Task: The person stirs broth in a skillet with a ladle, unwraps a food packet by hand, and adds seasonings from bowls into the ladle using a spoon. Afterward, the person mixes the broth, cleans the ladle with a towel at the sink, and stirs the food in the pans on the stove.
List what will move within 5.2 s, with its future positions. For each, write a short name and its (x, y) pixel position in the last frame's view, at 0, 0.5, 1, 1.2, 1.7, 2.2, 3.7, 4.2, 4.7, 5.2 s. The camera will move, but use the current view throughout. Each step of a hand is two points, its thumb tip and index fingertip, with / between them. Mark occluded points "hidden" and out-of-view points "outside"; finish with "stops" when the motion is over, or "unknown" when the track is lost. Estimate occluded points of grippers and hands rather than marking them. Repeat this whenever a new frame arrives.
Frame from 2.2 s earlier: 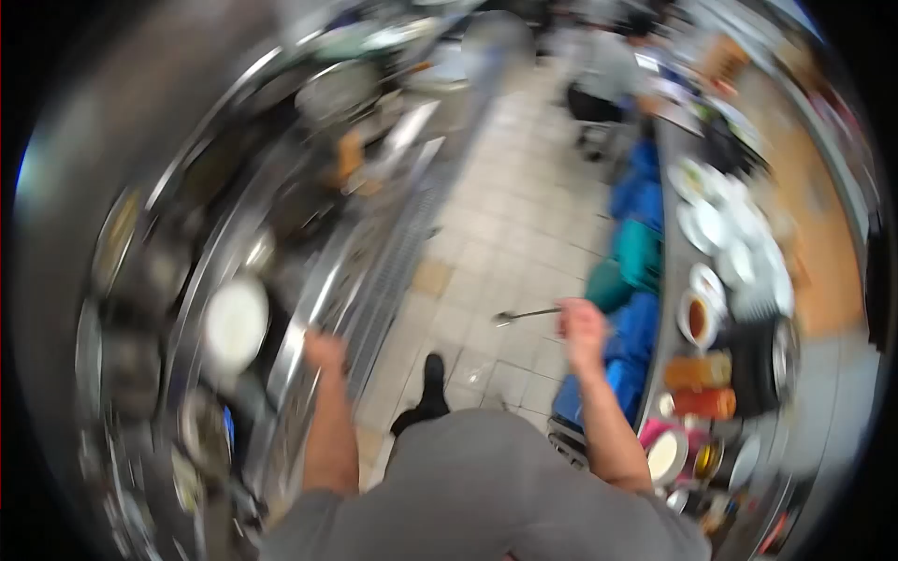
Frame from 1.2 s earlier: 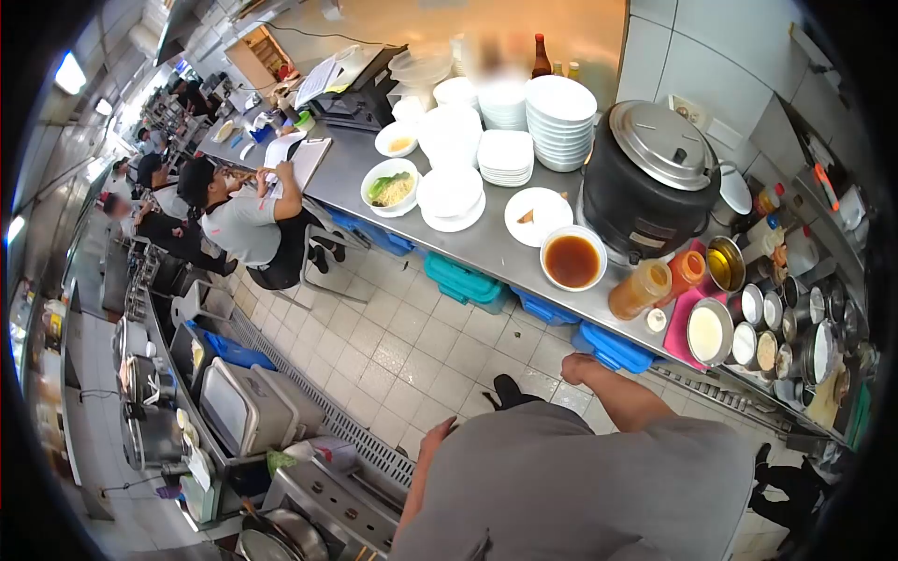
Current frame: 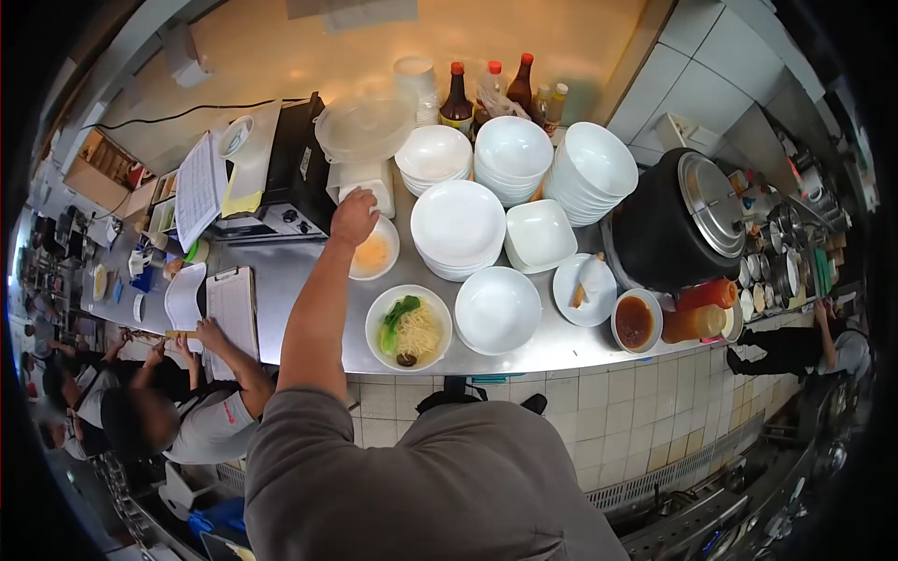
small metal spoon: hidden hidden hidden hidden hidden (628, 359) (743, 492) (777, 465) (784, 478) (793, 481)
white paper towel: (368, 192) (360, 188) (365, 195) (363, 194) (350, 215) (601, 338) (742, 492) (781, 461) (793, 473) (794, 480)
left hand: (376, 210)/(374, 201) (365, 193)/(365, 189) (359, 204)/(361, 197) (368, 206)/(362, 194) (359, 221)/(331, 214) (588, 323)/(605, 309) (755, 483)/(749, 488) (790, 453)/(786, 457) (799, 469)/(795, 472) (800, 476)/(797, 479)
right hand: (565, 506)/(570, 505) (598, 462)/(594, 466) (592, 478)/(591, 479) (598, 473)/(597, 478) (605, 480)/(605, 483) (656, 406)/(653, 396) (731, 501)/(727, 498) (770, 472)/(766, 469) (777, 485)/(775, 482) (787, 486)/(784, 485)

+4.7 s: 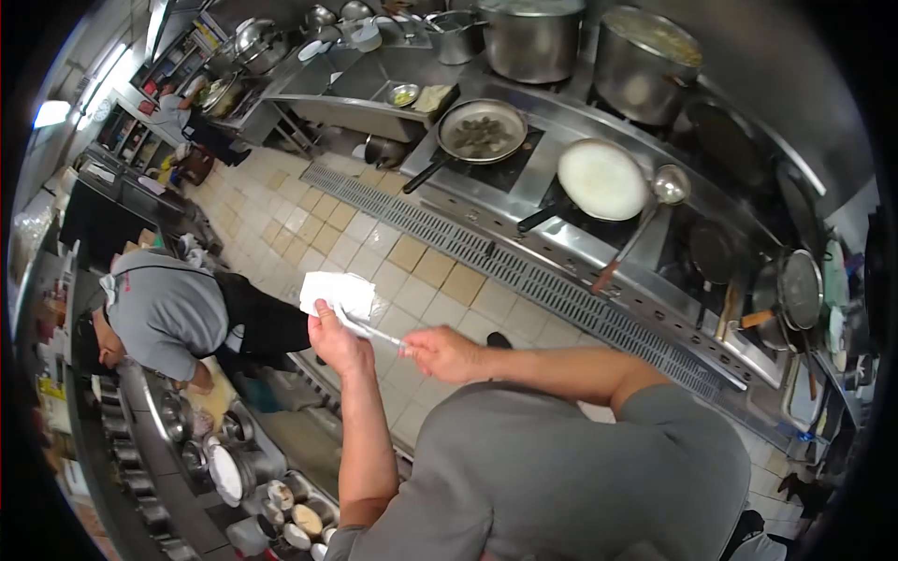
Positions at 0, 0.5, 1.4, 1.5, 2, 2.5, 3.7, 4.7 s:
small metal spoon: (373, 331) (329, 210) (262, 156) (257, 152) (230, 146) hidden (173, 213) (240, 167)
white paper towel: (338, 297) (324, 200) (272, 149) (268, 148) (245, 142) (228, 143) hidden hidden
left hand: (319, 297)/(328, 288) (307, 196)/(316, 193) (260, 154)/(267, 152) (259, 152)/(266, 150) (238, 145)/(244, 144) (226, 144)/(228, 144) (167, 217)/(170, 219) (237, 167)/(240, 170)
right hand: (404, 342)/(407, 351) (351, 224)/(356, 235) (274, 163)/(274, 170) (268, 157)/(269, 164) (250, 143)/(252, 148) (225, 138)/(224, 143) (204, 197)/(206, 195) (236, 225)/(236, 226)

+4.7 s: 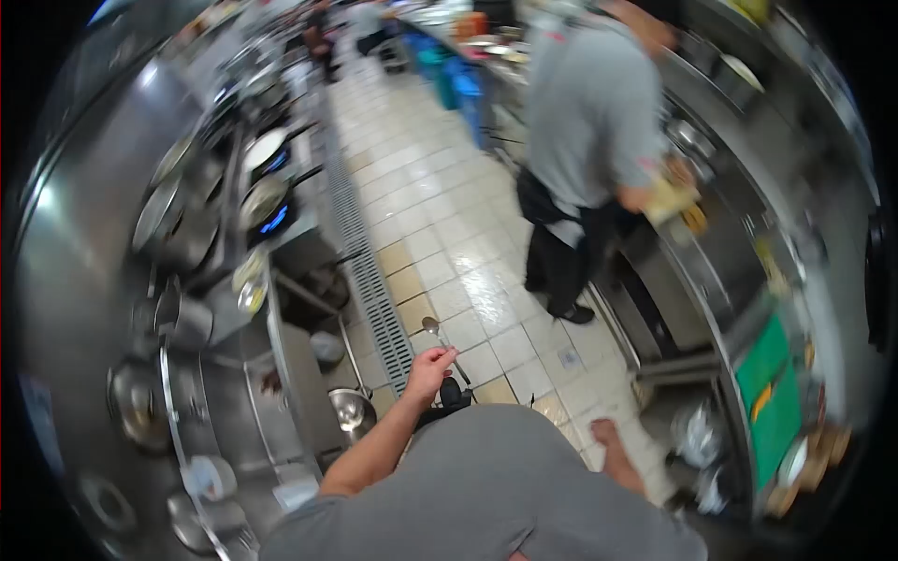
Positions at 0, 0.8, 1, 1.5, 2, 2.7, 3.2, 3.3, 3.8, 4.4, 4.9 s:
small metal spoon: (446, 348) (349, 154) (345, 108) (430, 90) (443, 89) (497, 20) (521, 45) stops
steel ladle with wooden handle: hidden (280, 134) (280, 134) (280, 134) (277, 129) (337, 57) (405, 30) (409, 28) (400, 17) (439, 7) (443, 5)
left hand: (449, 346)/(452, 349) (357, 150)/(360, 152) (341, 128)/(336, 133) (324, 104)/(329, 113) (301, 115)/(303, 116) (344, 48)/(344, 49) (399, 12)/(399, 14) (402, 9)/(401, 11) outside outside outside
right hand: (588, 425)/(589, 427) (368, 156)/(368, 162) (355, 114)/(356, 119) (436, 87)/(437, 90) (451, 79)/(451, 84) (504, 16)/(504, 19) (532, 41)/(530, 45) stops

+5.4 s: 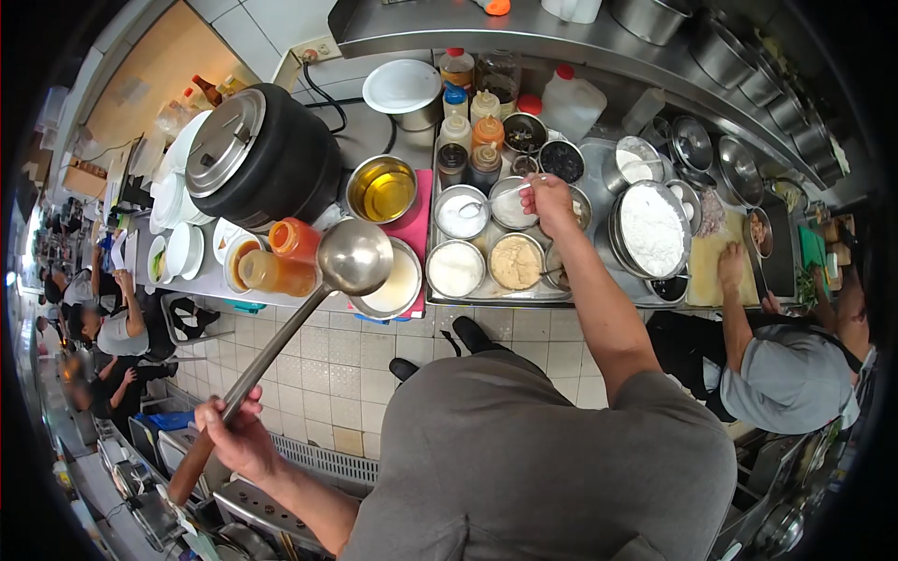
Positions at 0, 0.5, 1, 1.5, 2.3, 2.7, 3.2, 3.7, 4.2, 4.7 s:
small metal spoon: (498, 198) (490, 200) (486, 201) (544, 221) (561, 245) (508, 229) (500, 276) (488, 274) (481, 254) (476, 238)
steel ladle with wooden handle: (276, 346) (308, 333) (289, 332) (312, 330) (341, 323) (335, 339) (239, 353) (220, 383) (220, 367) (265, 342)
left hand: (204, 409)/(220, 398) (252, 355)/(263, 348) (246, 354)/(256, 350) (242, 340)/(258, 335) (261, 320)/(278, 318) (274, 309)/(291, 307) (189, 366)/(206, 358) (208, 354)/(222, 349) (204, 357)/(220, 353) (228, 348)/(244, 344)
right hand: (530, 174)/(523, 177) (505, 177)/(506, 180) (516, 177)/(509, 183) (578, 206)/(572, 209) (596, 230)/(587, 233) (539, 227)/(536, 225) (524, 260)/(523, 263) (530, 257)/(522, 261) (507, 231)/(508, 234) (511, 210)/(505, 216)

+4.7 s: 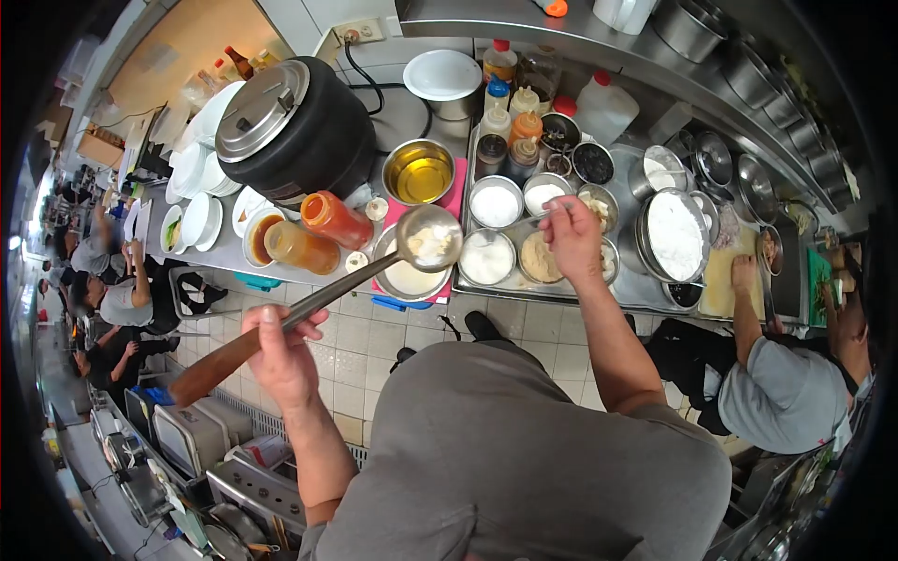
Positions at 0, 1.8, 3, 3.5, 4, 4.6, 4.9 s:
steel ladle with wooden handle: (328, 295) outside hidden hidden outside outside outside
right hand: (554, 201)/(547, 206) outside unknown

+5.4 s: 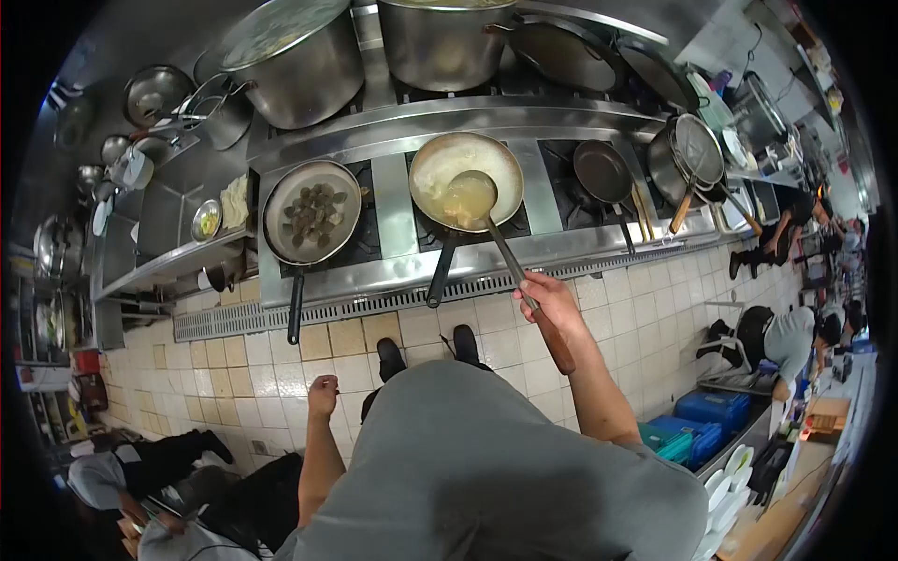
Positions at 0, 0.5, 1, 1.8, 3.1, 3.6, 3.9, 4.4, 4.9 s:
steel ladle with wooden handle: (509, 259) (528, 232) (525, 222) (488, 239) (502, 260) (502, 243) (502, 237) (506, 234) (521, 242)
left hand: (334, 374)/(333, 374) (339, 406)/(339, 410) (338, 402)/(340, 404) (341, 405)/(341, 407) (340, 398)/(341, 401) (337, 395)/(336, 398) stops
right hand: (526, 280)/(517, 273) (534, 263)/(534, 244) (525, 247)/(535, 225) (503, 253)/(497, 247) (523, 287)/(514, 274) (514, 266)/(503, 254) (512, 265)/(502, 250) (509, 265)/(507, 239) (519, 273)/(521, 246)

